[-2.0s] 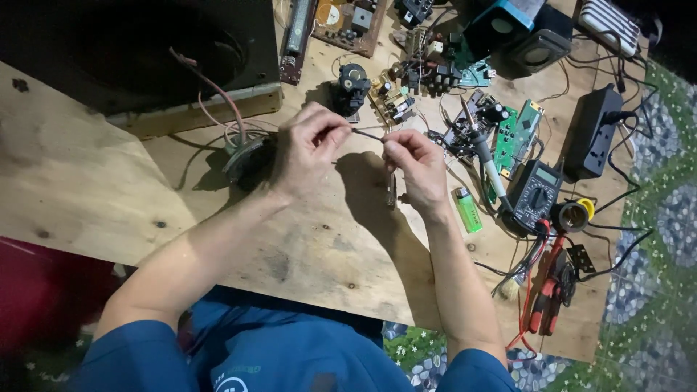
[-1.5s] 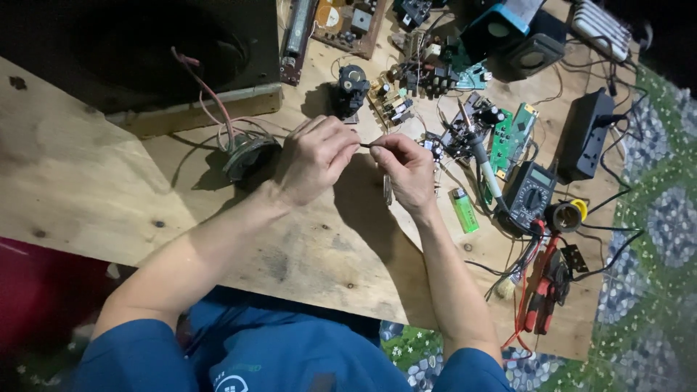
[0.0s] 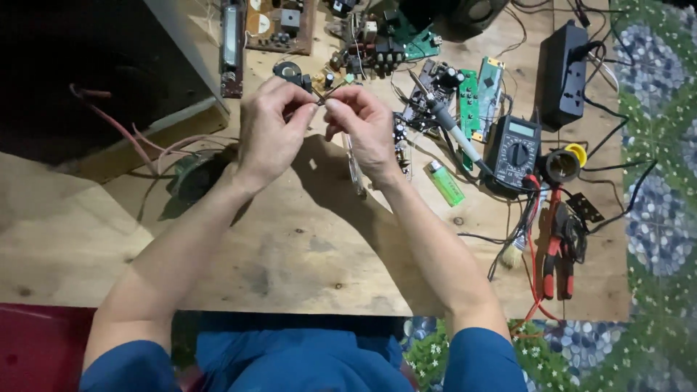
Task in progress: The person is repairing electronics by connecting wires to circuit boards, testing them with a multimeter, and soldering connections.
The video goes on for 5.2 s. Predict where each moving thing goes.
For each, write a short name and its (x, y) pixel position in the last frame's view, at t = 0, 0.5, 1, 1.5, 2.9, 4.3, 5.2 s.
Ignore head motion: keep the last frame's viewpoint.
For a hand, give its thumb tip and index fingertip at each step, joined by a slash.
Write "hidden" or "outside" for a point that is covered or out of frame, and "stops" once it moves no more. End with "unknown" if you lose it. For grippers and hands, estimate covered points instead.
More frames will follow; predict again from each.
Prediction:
black cable with stripped wire ends: (320, 99) (317, 97) (309, 111) (306, 125) (297, 127) (295, 139) (240, 157)
left hand: (314, 107)/(312, 104) (309, 106)/(311, 101) (305, 128)/(304, 120) (299, 140)/(300, 140) (292, 130)/(296, 131) (298, 140)/(301, 143) (307, 141)/(305, 142)
right hand: (331, 101)/(331, 96) (325, 108)/(329, 95) (308, 124)/(307, 129) (308, 124)/(304, 102) (305, 124)/(305, 127) (296, 132)/(302, 134) (325, 118)/(314, 104)

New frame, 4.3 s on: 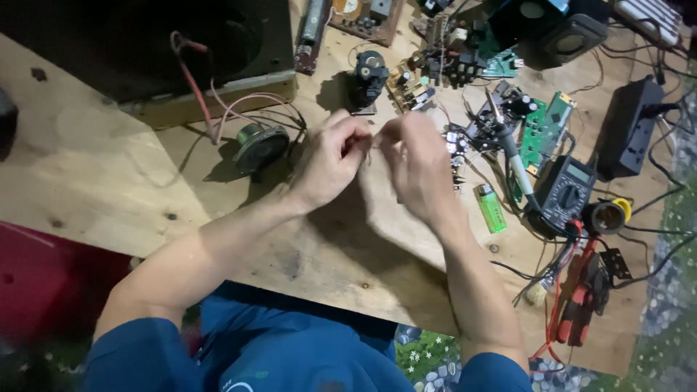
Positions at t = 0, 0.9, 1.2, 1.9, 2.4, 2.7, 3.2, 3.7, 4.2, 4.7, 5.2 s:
black cable with stripped wire ends: (368, 139) (301, 146) (303, 139) (292, 140) (294, 140) (294, 137) (294, 141) (324, 156) (329, 159) (331, 158) (332, 153)
clear-handled screwdriver: (413, 180) (413, 180) (413, 180) (413, 180) (412, 195) (414, 196) (417, 199) (507, 186) (519, 180) stops
left hand: (367, 140)/(370, 143) (371, 141)/(368, 142) (368, 135)/(365, 134) (365, 131)/(365, 131) (363, 133)/(364, 133) (363, 133)/(364, 131) (363, 135)/(364, 133) (407, 159)/(408, 156) (417, 162)/(418, 161) (421, 160)/(425, 159) (424, 157)/(426, 155)
right hand: (376, 134)/(379, 136) (415, 127)/(410, 112) (409, 108)/(421, 86) (421, 135)/(432, 110) (405, 166)/(414, 154) (396, 193)/(398, 166) (408, 210)/(406, 206) (489, 196)/(504, 188) (444, 198)/(455, 193) (419, 168)/(429, 161) (431, 162)/(431, 160)

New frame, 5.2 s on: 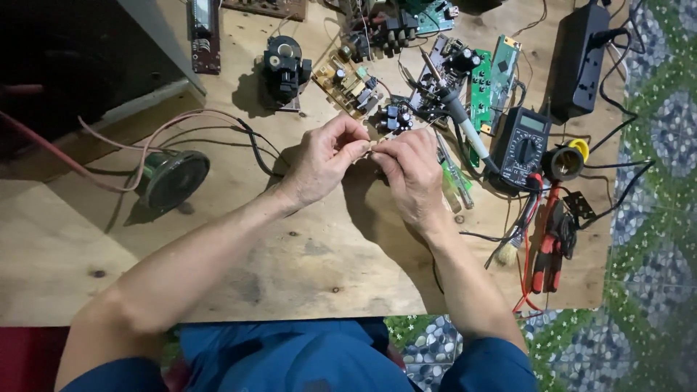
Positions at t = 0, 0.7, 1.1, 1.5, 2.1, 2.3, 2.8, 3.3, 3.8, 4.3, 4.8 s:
left hand: (367, 142)/(368, 140) (375, 158)/(373, 158) (372, 150)/(368, 154) (371, 155)/(370, 155) (368, 148)/(373, 154) (369, 151)/(370, 157) (372, 152)/(374, 152) (372, 151)/(373, 152) (370, 154)/(374, 153) (370, 157)/(372, 157) (370, 152)/(372, 152)
right hand: (373, 151)/(374, 148) (381, 148)/(381, 164) (366, 159)/(376, 141) (378, 147)/(380, 154) (367, 161)/(379, 139) (371, 155)/(375, 142) (377, 152)/(381, 159) (380, 157)/(386, 139) (379, 148)/(376, 142) (375, 148)/(375, 152) (375, 151)/(377, 149)

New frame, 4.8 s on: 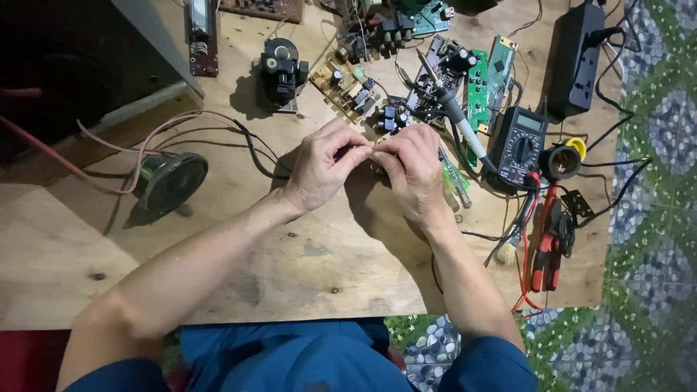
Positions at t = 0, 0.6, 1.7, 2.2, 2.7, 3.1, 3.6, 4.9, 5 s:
black cable with stripped wire ends: (256, 159) (254, 158) (235, 155) (233, 156) (235, 157) (234, 154) (234, 159) (245, 163) (246, 160)
thin solder wire: hidden hidden (372, 75) (359, 83) (364, 22) (435, 24) (366, 80) hidden hidden
left hand: (368, 149)/(370, 149) (369, 157)/(376, 152) (339, 109)/(340, 111) (350, 120)/(350, 120) (349, 125)/(345, 119) (349, 122)/(348, 118) (351, 121)/(351, 121) stops
right hand: (372, 148)/(374, 146) (374, 146)/(379, 157) (382, 77)/(380, 77) (370, 93)/(369, 87) (372, 14)/(374, 8) (476, 9)/outside (370, 80)/(367, 77) (462, 111)/(465, 104) (442, 118)/(447, 108)

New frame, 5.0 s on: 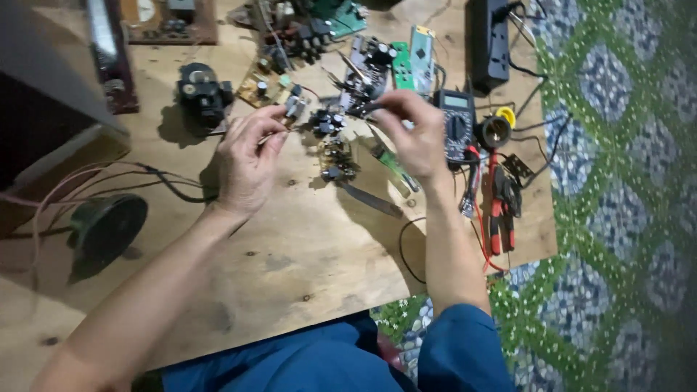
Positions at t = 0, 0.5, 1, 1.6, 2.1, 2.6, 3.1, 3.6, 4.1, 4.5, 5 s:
grey soldering iron: (376, 93) (376, 93) (388, 106) (516, 88) (502, 103) (500, 116) stops
long green circuit board: (402, 68) (402, 68) (402, 68) (402, 68) (402, 68) (402, 68) (406, 83) (399, 61) stops
right hand: (371, 111)/(373, 101) (442, 81)/(441, 81) (391, 123)/(395, 106) (503, 104)/(516, 85) (500, 114)/(509, 107) (392, 125)/(399, 127) (414, 100)/(423, 103) (370, 106)/(376, 101) (391, 91)/(386, 83) (373, 94)/(377, 74) (365, 112)/(362, 104)

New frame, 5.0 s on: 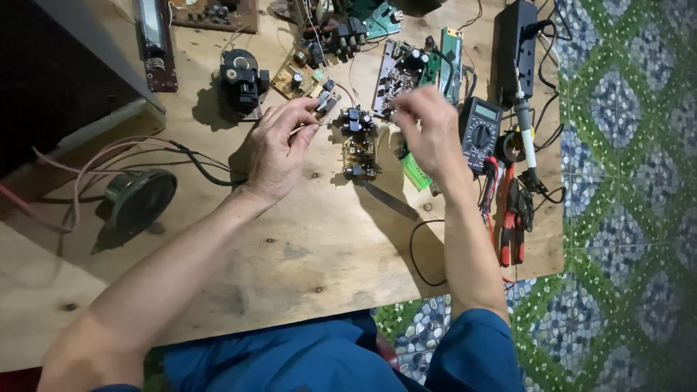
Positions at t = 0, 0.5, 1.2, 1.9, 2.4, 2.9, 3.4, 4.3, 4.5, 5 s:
clear-handled screwdriver: (435, 187) (435, 187) (435, 187) (419, 127) hidden hidden hidden (438, 168) stops
small circuit board with capacitors and jacks: (358, 143) (358, 143) (358, 143) (358, 143) (358, 143) (358, 143) (358, 143) (358, 143) (358, 143) (340, 138)
long green circuit board: (429, 72) (429, 72) (429, 72) (429, 72) (432, 90) stops
thin solder wire: (384, 128) (379, 133) (380, 129) (411, 110) (413, 109) (415, 109) (392, 115) (362, 124) (357, 132) (346, 144)
left hand: (318, 121)/(317, 123) (318, 121)/(315, 122) (317, 122)/(316, 123) (317, 122)/(316, 124) (318, 123)/(317, 125) (317, 122)/(317, 125) (317, 122)/(315, 124) (330, 138)/(329, 143) (335, 151)/(330, 150) (328, 144)/(326, 143)
right hand: (392, 111)/(390, 103) (378, 184)/(383, 183) (390, 120)/(393, 121) (442, 105)/(432, 104) (419, 125)/(433, 109) (425, 114)/(426, 112) (404, 113)/(400, 115) (364, 131)/(364, 118) (366, 133)/(363, 127) (351, 155)/(348, 134)

